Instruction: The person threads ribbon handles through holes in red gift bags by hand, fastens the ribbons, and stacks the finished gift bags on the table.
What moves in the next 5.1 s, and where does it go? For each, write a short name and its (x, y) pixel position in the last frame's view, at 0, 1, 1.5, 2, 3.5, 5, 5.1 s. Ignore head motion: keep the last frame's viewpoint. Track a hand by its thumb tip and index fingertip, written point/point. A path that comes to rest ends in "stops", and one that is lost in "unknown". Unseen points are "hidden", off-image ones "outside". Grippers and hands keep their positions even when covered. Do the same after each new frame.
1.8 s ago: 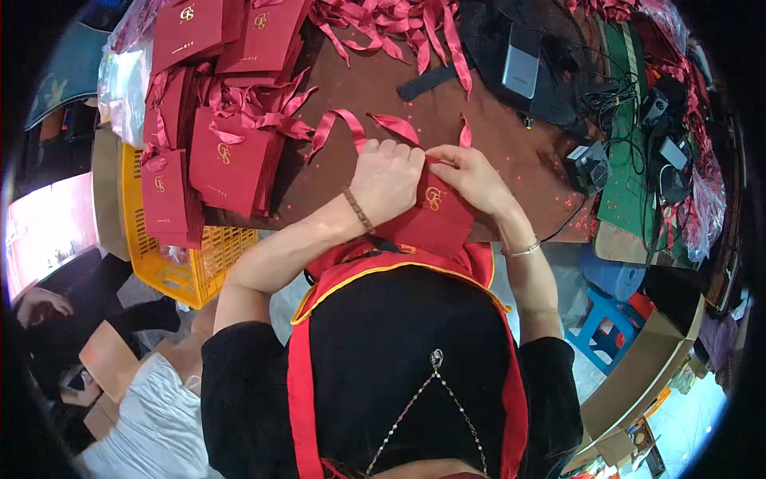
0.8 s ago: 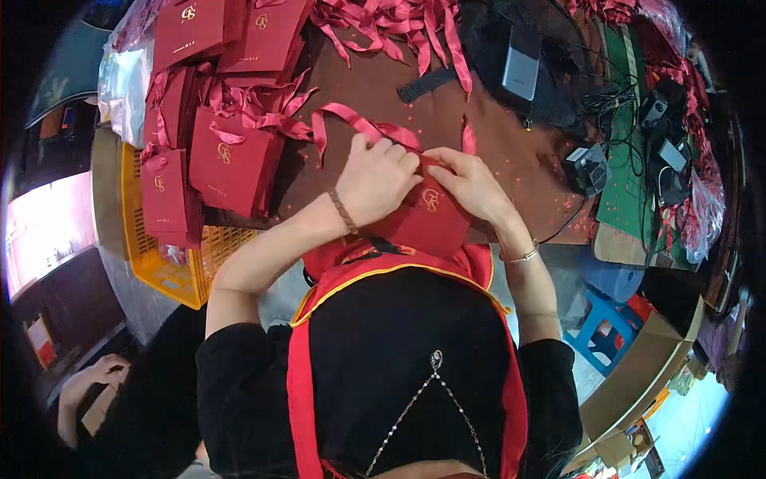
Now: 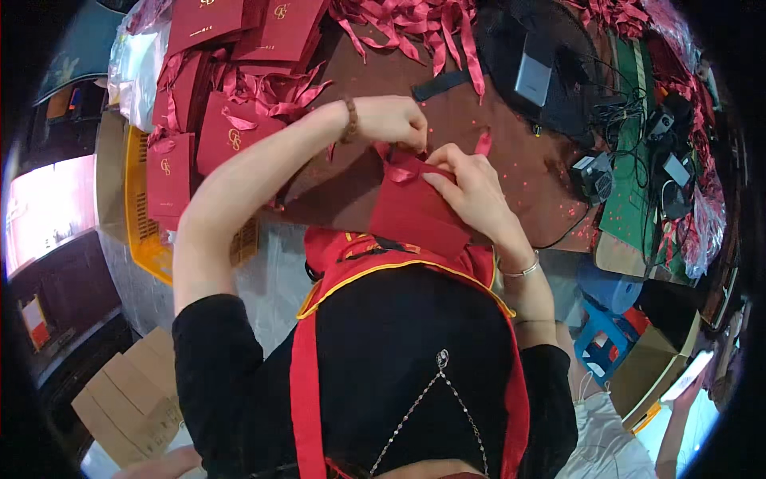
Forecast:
red gift bag with gold logo: (421, 206) (442, 201) (433, 203) (426, 202) (420, 215) (379, 216) (379, 216)
red satin ribbon handle: (393, 168) (388, 184) (392, 185) (355, 175) (373, 148) (362, 204) (362, 204)
left hand: (422, 147)/(416, 150) (425, 135)/(432, 116) (410, 157)/(412, 154) (334, 184)/(353, 164) (432, 180)/(424, 178) (433, 150)/(426, 152) (433, 147)/(426, 149)
right hand: (430, 175)/(436, 163) (425, 175)/(430, 159) (463, 200)/(471, 184) (476, 195)/(475, 187) (448, 185)/(447, 176) (416, 200)/(426, 178) (415, 201)/(428, 175)

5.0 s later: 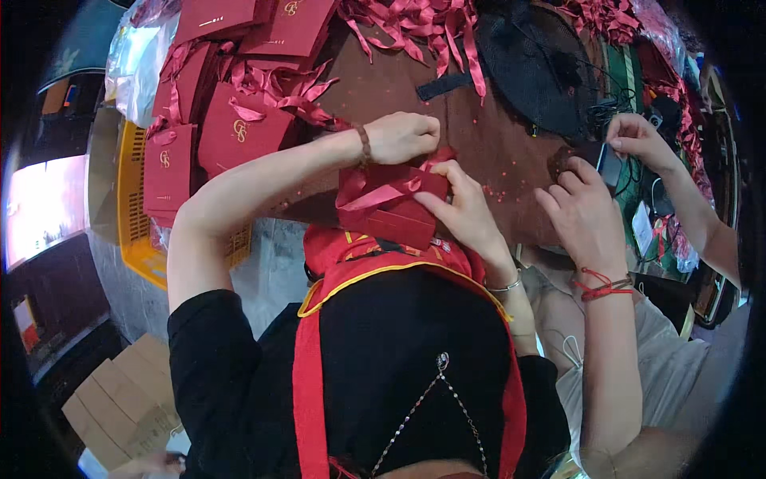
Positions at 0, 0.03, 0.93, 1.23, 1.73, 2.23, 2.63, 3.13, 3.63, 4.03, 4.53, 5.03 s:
red gift bag with gold logo: (390, 206) (390, 206) (391, 178) (261, 150) (234, 115) (232, 109) (231, 102) stops
bunch of red satin ribbons: (413, 24) (413, 24) (413, 24) (413, 24) (413, 24) (413, 24) (413, 24) outside outside (429, 0) (410, 15) (417, 12)
left hand: (436, 147)/(428, 150) (436, 144)/(428, 147) (386, 174)/(392, 135) (263, 190)/(278, 135) (287, 122)/(271, 92) (289, 100)/(261, 67) (397, 108)/(393, 72) (436, 39)/(432, 10) (448, 12)/outside outside outside outside
right hand: (420, 195)/(430, 174) (419, 197)/(431, 171) (452, 161)/(472, 150) (408, 165)/(427, 118) (429, 157)/(427, 143) (422, 160)/(421, 148) (423, 157)/(422, 145) (434, 161)/(431, 151) (429, 158)/(427, 150) (430, 165)/(427, 157) (436, 158)/(435, 148) (438, 68)/(477, 49)

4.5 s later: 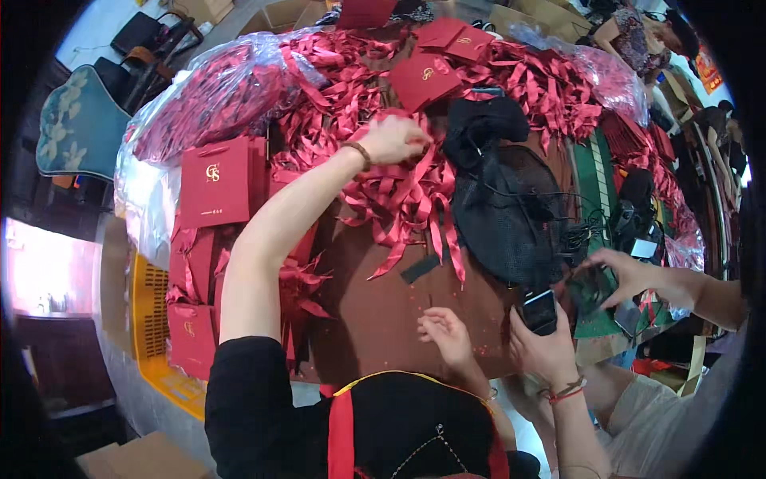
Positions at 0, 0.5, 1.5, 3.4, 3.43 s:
bunch of red satin ribbons: (395, 180) (401, 181) (383, 170) (344, 242) (344, 242)
left hand: (419, 149)/(423, 141) (395, 143)/(382, 127) (438, 211)/(433, 202) (345, 332)/(362, 294) (317, 330)/(330, 294)
right hand: (428, 323)/(427, 311) (423, 247)/(458, 213) (551, 242)/(541, 239) (368, 372)/(367, 361) (361, 344)/(360, 334)

